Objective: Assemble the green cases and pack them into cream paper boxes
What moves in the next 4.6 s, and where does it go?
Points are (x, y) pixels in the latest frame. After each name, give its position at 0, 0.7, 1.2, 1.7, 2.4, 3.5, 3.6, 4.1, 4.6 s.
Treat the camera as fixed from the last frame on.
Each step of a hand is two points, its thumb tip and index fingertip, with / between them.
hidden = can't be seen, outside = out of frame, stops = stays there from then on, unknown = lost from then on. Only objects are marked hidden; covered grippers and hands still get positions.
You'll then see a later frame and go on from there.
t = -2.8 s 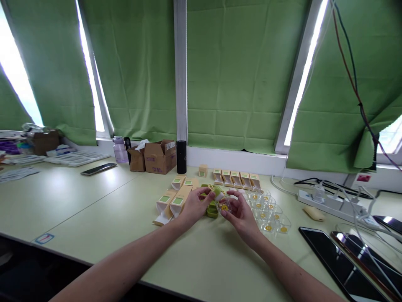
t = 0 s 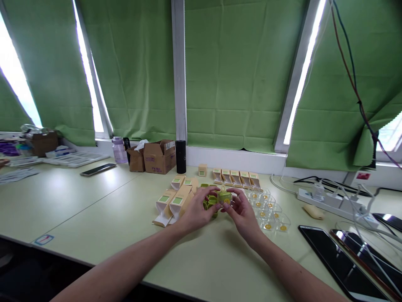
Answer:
green lid with white insert: (224, 196) (229, 196) (227, 197) (221, 201) (224, 215) (226, 221) stops
clear plastic case base: (225, 203) (232, 201) (228, 202) (228, 202) (225, 224) (226, 232) stops
cream paper box with green label: (217, 175) (217, 175) (217, 175) (217, 175) (217, 175) (218, 174) (217, 174) (217, 173) (214, 160)
left hand: (221, 204)/(220, 191) (216, 200)/(218, 192) (216, 198)/(216, 191) (222, 212)/(221, 194) (224, 228)/(227, 213) (221, 185)/(220, 187) (222, 186)/(221, 184) (221, 184)/(220, 180) (215, 172)/(218, 169)
right hand: (224, 203)/(228, 192) (238, 195)/(230, 197) (232, 200)/(231, 190) (226, 210)/(232, 189) (242, 193)/(242, 186) (243, 192)/(240, 188) stops

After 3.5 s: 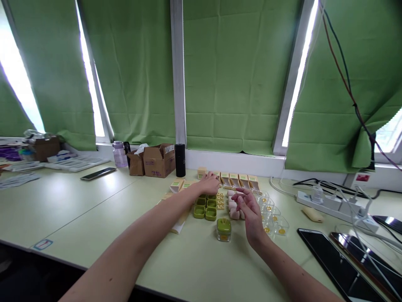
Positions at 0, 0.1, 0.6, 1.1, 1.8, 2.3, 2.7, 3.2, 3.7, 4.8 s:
cream paper box with green label: (216, 178) (216, 177) (216, 177) (212, 163) (235, 186) (234, 188) (225, 205) (217, 206) (212, 183) (219, 196)
left hand: (219, 188)/(219, 190) (221, 189)/(219, 187) (220, 187)/(219, 183) (213, 176)/(217, 172) (207, 218)/(220, 213) (215, 202)/(217, 181) (212, 201)/(219, 197) (212, 206)/(210, 196) (209, 193)/(204, 179) (214, 205)/(214, 190)
right hand: (239, 195)/(237, 191) (240, 194)/(238, 191) (239, 194)/(237, 191) (240, 193)/(237, 191) (238, 189)/(235, 188) (231, 197)/(237, 185) (229, 212)/(230, 200) (232, 208)/(234, 194) (230, 208)/(230, 194) (231, 203)/(225, 191)

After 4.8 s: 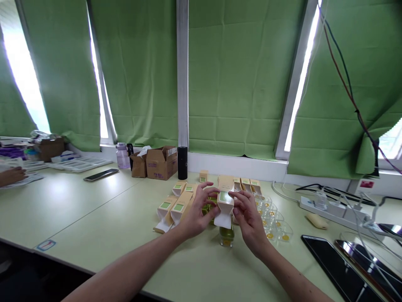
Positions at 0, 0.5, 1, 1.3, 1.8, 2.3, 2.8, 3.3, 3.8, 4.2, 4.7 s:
left hand: (219, 209)/(219, 194) (221, 207)/(220, 193) (223, 206)/(221, 195) (223, 207)/(222, 197) (221, 207)/(223, 198) (224, 211)/(224, 194) (228, 221)/(224, 190) (222, 209)/(219, 192) (221, 208)/(217, 194) (221, 206)/(218, 194) (220, 204)/(221, 196)

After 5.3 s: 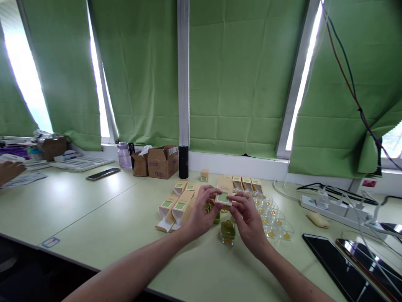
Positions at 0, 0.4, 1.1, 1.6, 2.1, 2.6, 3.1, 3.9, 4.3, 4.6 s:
green lid with white insert: (227, 228) (227, 228) (227, 228) (228, 227) (233, 222) (233, 223) (236, 210) (237, 204) (233, 209) (231, 214)
clear plastic case base: (227, 240) (227, 240) (227, 240) (228, 239) (233, 233) (233, 234) (235, 218) (227, 206) (226, 212) (225, 220)
cream paper box with green label: (224, 195) (226, 186) (216, 192) (214, 206) (216, 230) (216, 230) (219, 231) (226, 234) (226, 237) (226, 238)
left hand: (220, 201)/(222, 195) (220, 203)/(222, 187) (218, 196)/(212, 186) (216, 209)/(213, 194) (214, 234)/(212, 210) (210, 221)/(216, 219) (211, 217)/(217, 204) (213, 225)/(225, 199) (213, 229)/(224, 201) (213, 229)/(224, 200)
right hand: (232, 206)/(228, 199) (228, 211)/(225, 199) (232, 218)/(226, 201) (230, 237)/(227, 227) (236, 232)/(233, 224) (237, 234)/(235, 224) (237, 217)/(235, 208) (236, 212)/(233, 199) (234, 215)/(230, 204) (232, 221)/(230, 211)

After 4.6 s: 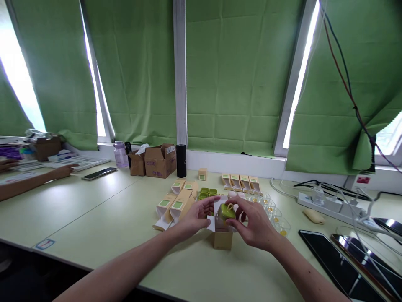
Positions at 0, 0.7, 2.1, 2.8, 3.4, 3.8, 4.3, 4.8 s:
green lid with white insert: (227, 212) (224, 219) (222, 226) (223, 228) (223, 228) (223, 228) hidden hidden
left hand: (210, 228)/(221, 198) (210, 226)/(221, 200) (211, 226)/(220, 200) (215, 219)/(221, 201) (221, 222)/(216, 207) (221, 223)/(216, 208) (221, 223)/(216, 208) (221, 222)/(213, 201)
right hand: (229, 219)/(227, 209) (227, 224)/(227, 222) (228, 219)/(225, 225) (238, 202)/(232, 202) (237, 210)/(230, 198) (234, 217)/(229, 199) (228, 218)/(226, 203) (227, 219)/(226, 205)

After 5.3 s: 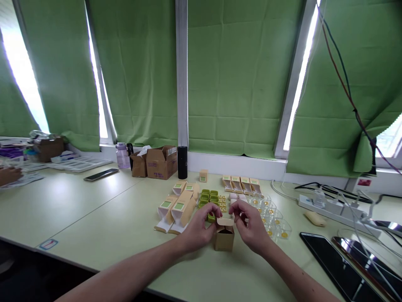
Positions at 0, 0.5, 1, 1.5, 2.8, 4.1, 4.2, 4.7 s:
cream paper box with green label: (224, 236) (223, 237) (223, 238) (223, 238) (223, 234) (224, 221) (222, 202) (205, 178)
left hand: (222, 222)/(220, 220) (218, 226)/(219, 223) (217, 230)/(218, 230) (216, 232)/(218, 231) (205, 221)/(213, 222) (223, 223)/(234, 207) (220, 204)/(229, 189) (205, 179)/(209, 172)
right hand: (234, 218)/(231, 217) (233, 225)/(234, 228) (233, 230)/(234, 232) (233, 233)/(234, 235) (240, 226)/(230, 214) (242, 217)/(235, 208) (242, 217)/(235, 207) (239, 218)/(233, 210)

